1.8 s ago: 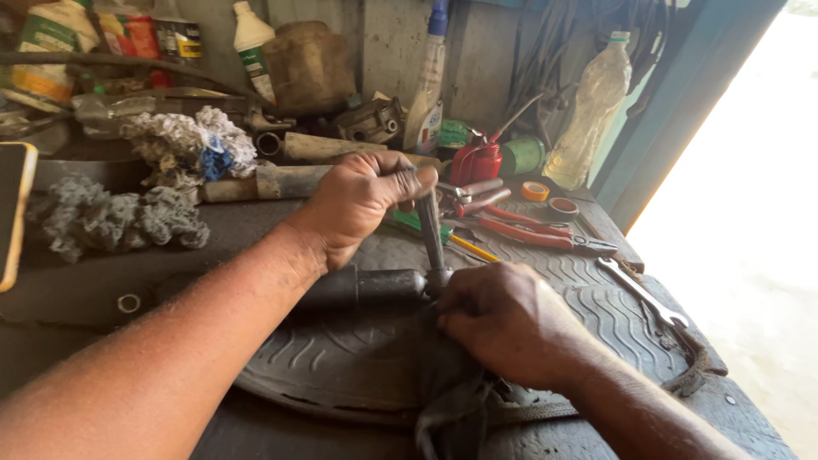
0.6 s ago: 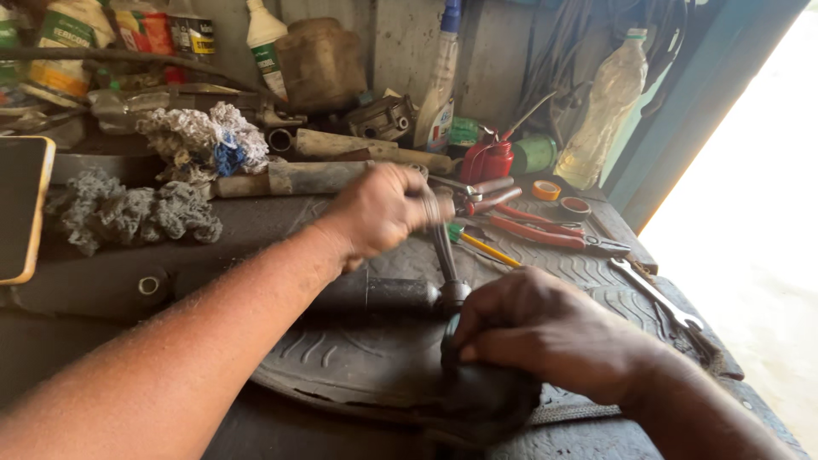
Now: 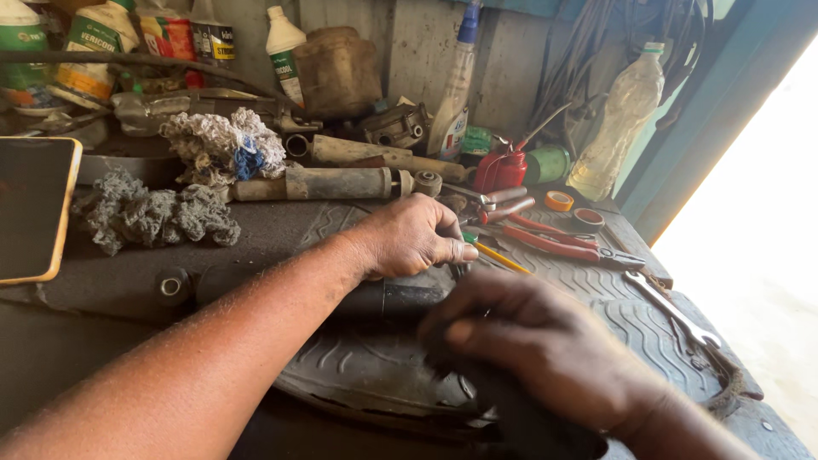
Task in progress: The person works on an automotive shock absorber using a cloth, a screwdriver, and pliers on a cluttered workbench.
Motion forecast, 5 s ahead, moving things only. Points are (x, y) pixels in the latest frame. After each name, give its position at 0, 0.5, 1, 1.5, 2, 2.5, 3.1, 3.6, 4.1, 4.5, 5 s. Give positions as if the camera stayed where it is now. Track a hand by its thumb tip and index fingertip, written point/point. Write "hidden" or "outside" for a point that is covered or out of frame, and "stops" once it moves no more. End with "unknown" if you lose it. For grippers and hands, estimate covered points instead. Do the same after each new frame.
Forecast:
black shock absorber: (364, 300) (364, 300) (354, 312) (359, 315) (351, 311) (353, 314) (348, 312) (439, 298) (360, 321) (446, 296) (451, 297)
dark cloth rag: (511, 396) (607, 348) (559, 308) (483, 334) (529, 332) (488, 335) (489, 300) (503, 332) (493, 325) (494, 322) (509, 313)
left hand: (473, 260)/(452, 256) (476, 275)/(459, 267) (427, 361)/(442, 313) (444, 331)/(440, 296) (438, 344)/(435, 293) (436, 328)/(434, 287) (455, 309)/(440, 285) (442, 330)/(441, 293) (466, 320)/(461, 303) (464, 321)/(448, 288) (454, 329)/(446, 284)
right hand: (452, 335)/(434, 342) (564, 277)/(557, 269) (548, 251)/(533, 244) (470, 301)/(454, 277) (532, 308)/(514, 295) (472, 308)/(453, 273) (473, 327)/(455, 269) (477, 307)/(470, 286) (493, 289)/(478, 272) (488, 282)/(486, 279) (519, 274)/(499, 253)

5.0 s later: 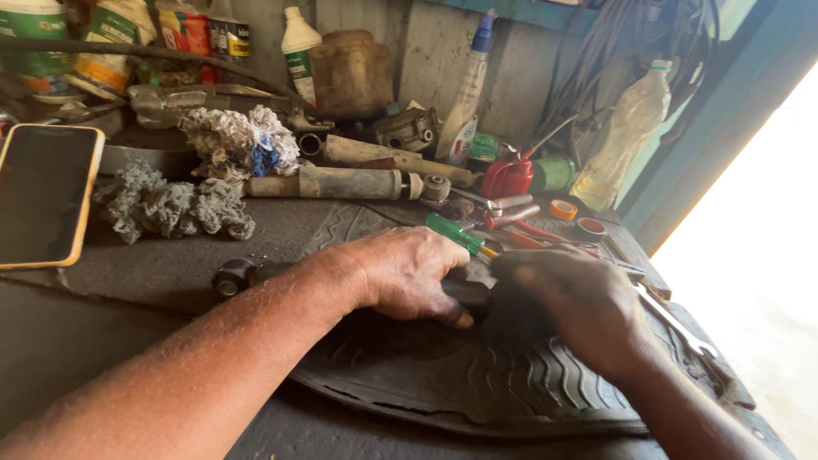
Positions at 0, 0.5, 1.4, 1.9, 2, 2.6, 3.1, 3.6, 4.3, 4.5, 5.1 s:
black shock absorber: (460, 295) (457, 287) (462, 285) (459, 284) (452, 284) (452, 282) (417, 172) (397, 246) (421, 241) (391, 286) (428, 273)
dark cloth rag: (514, 313) (501, 330) (510, 314) (479, 357) (466, 341) (487, 310) (581, 263) (569, 291) (537, 343) (528, 332) (647, 316)
left hand: (461, 327)/(454, 283) (470, 316)/(465, 290) (470, 307)/(438, 287) (466, 307)/(450, 280) (458, 304)/(449, 264) (446, 299)/(448, 269) (491, 126)/(479, 127) (345, 118)/(357, 140) (406, 174)/(313, 182) (441, 198)/(371, 192) (458, 310)/(425, 279)
right hand: (526, 276)/(507, 256) (491, 300)/(476, 275) (502, 312)/(518, 296) (470, 336)/(502, 338) (479, 309)/(481, 300) (498, 282)/(500, 261) (601, 225)/(602, 237) (574, 268)/(555, 250) (488, 358)/(522, 336) (476, 351)/(483, 312) (613, 307)/(600, 291)

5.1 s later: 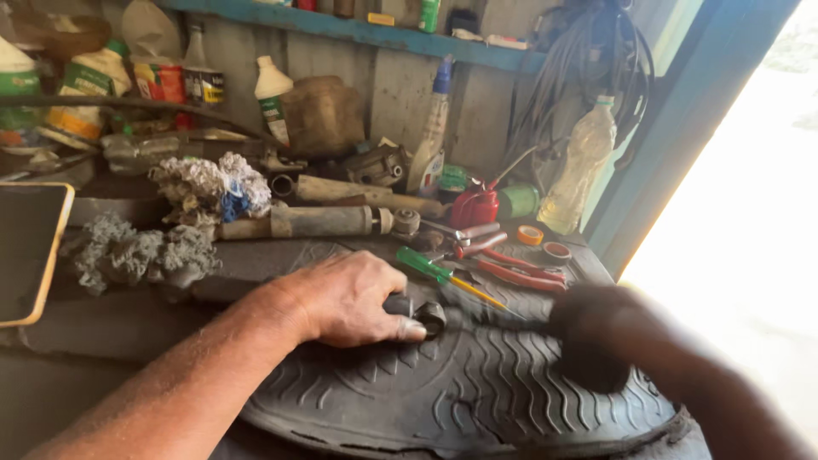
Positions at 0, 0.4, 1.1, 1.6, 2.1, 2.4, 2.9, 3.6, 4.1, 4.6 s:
black shock absorber: (394, 307) (329, 356) (309, 349) (326, 357) (330, 358) (330, 357) (328, 349) (328, 352) (328, 357) (337, 357)
dark cloth rag: (585, 339) (540, 370) (588, 349) (583, 353) (497, 351) stops
green-handled screwdriver: (450, 279) (450, 279) (450, 279) (450, 279) (450, 279) (496, 194) (618, 297) (581, 316) (631, 301) (570, 326)
left hand: (423, 342)/(393, 312) (432, 352)/(392, 322) (434, 343)/(417, 312) (448, 332)/(414, 321) (439, 324)/(412, 321) (438, 326)/(415, 319) (444, 323)/(418, 317) (443, 336)/(419, 315) (441, 340)/(416, 318) (438, 343)/(410, 320)
right hand: (569, 328)/(557, 314) (487, 313)/(487, 265) (462, 324)/(460, 313) (445, 327)/(469, 320) (494, 309)/(485, 283) (526, 272)/(520, 272) (504, 312)/(510, 312) (480, 322)/(480, 306) (517, 309)/(518, 298) (471, 328)/(474, 317)

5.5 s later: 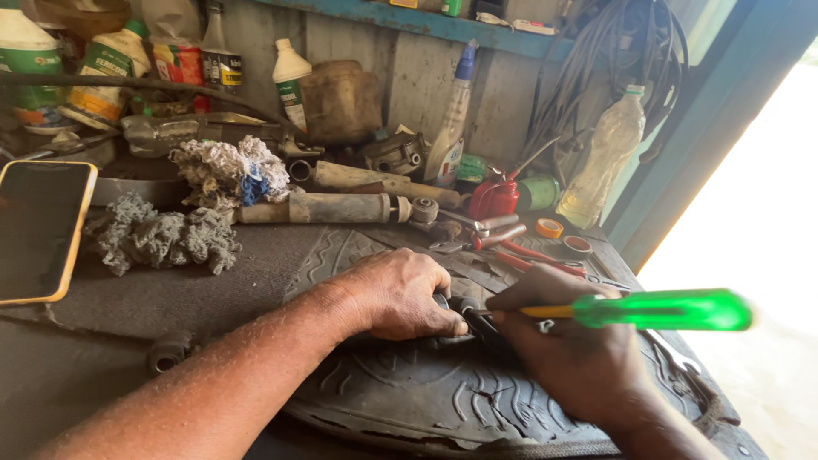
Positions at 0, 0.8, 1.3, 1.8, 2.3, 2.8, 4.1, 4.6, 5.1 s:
black shock absorber: (358, 342) (378, 358) (378, 343) (374, 331) stops
dark cloth rag: (492, 340) (492, 340) (487, 319) (510, 381) (524, 397) (520, 403) (534, 365) (533, 360) (474, 320)
green-handled screwdriver: (601, 310) (554, 323) (573, 285) (570, 289) (567, 293) (568, 297) (571, 361) (573, 278) (540, 284)
left hand: (458, 335)/(431, 309) (462, 351)/(433, 311) (461, 291)/(437, 281) (465, 293)/(446, 295) (453, 245)/(424, 251) (470, 285)/(462, 281) (468, 289)/(443, 288) (461, 284)/(440, 288) (463, 270)/(440, 283)
right hand: (498, 313)/(500, 307) (587, 304)/(555, 275) (461, 330)/(478, 312) (454, 325)/(470, 310) (487, 347)/(485, 321) (469, 352)/(490, 334) (555, 346)/(543, 293) (587, 295)/(569, 266) (455, 335)/(461, 299)

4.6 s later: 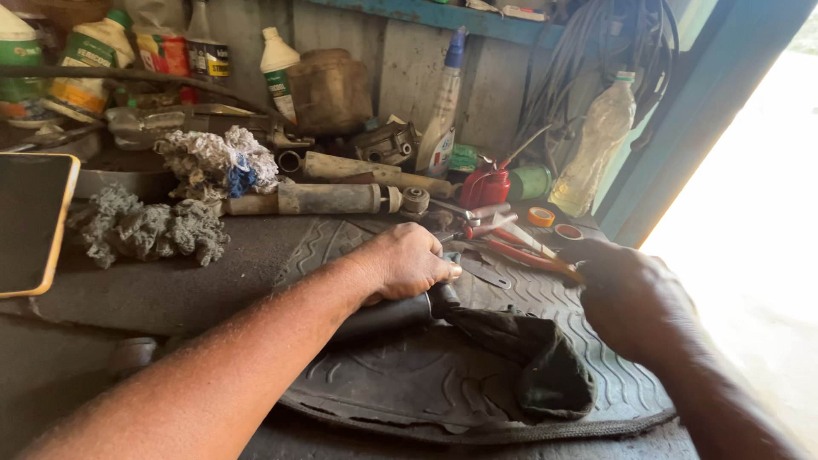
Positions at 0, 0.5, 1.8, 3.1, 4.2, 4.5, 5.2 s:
dark cloth rag: (530, 351) (469, 312) (482, 407) (497, 393) (473, 353) (467, 322) (470, 347)
green-handled screwdriver: (569, 268) (538, 275) stops
left hand: (456, 276)/(435, 281) (458, 262)/(435, 276) (464, 257)/(440, 256) (455, 211)/(447, 231) (452, 284)/(453, 280) (448, 277)/(444, 269) (439, 277)/(441, 280)
right hand: (583, 285)/(564, 256) (451, 328)/(456, 291) (457, 372)/(470, 381) (450, 327)/(466, 326) (462, 315)/(472, 326) (443, 337)/(477, 290) (474, 309)/(481, 327)

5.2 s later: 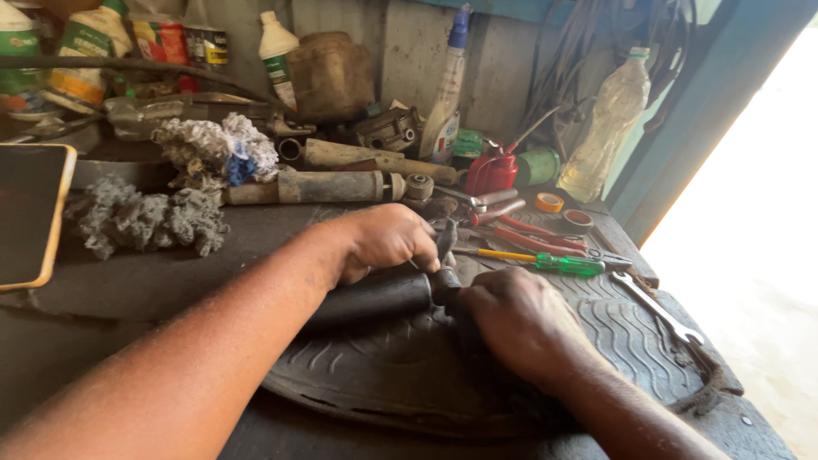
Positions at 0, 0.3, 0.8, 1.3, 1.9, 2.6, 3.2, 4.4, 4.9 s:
dark cloth rag: (467, 335) (456, 305) (443, 335) (450, 295) (454, 310) (449, 304) (447, 324) stops
left hand: (434, 265)/(437, 267) (434, 256)/(431, 258) (441, 257)/(429, 259) (415, 197)/(413, 210) (449, 266)/(442, 272) (444, 253)/(436, 259) (446, 242)/(433, 254) (447, 231)/(416, 248) (449, 227)/(418, 243)
right hand: (469, 296)/(477, 315) (437, 314)/(472, 314) (450, 352)/(465, 364) (453, 316)/(476, 310) (434, 334)/(468, 313) (434, 321)/(471, 319) (436, 331)/(453, 333) (437, 332)/(458, 337) (441, 336)/(450, 338)

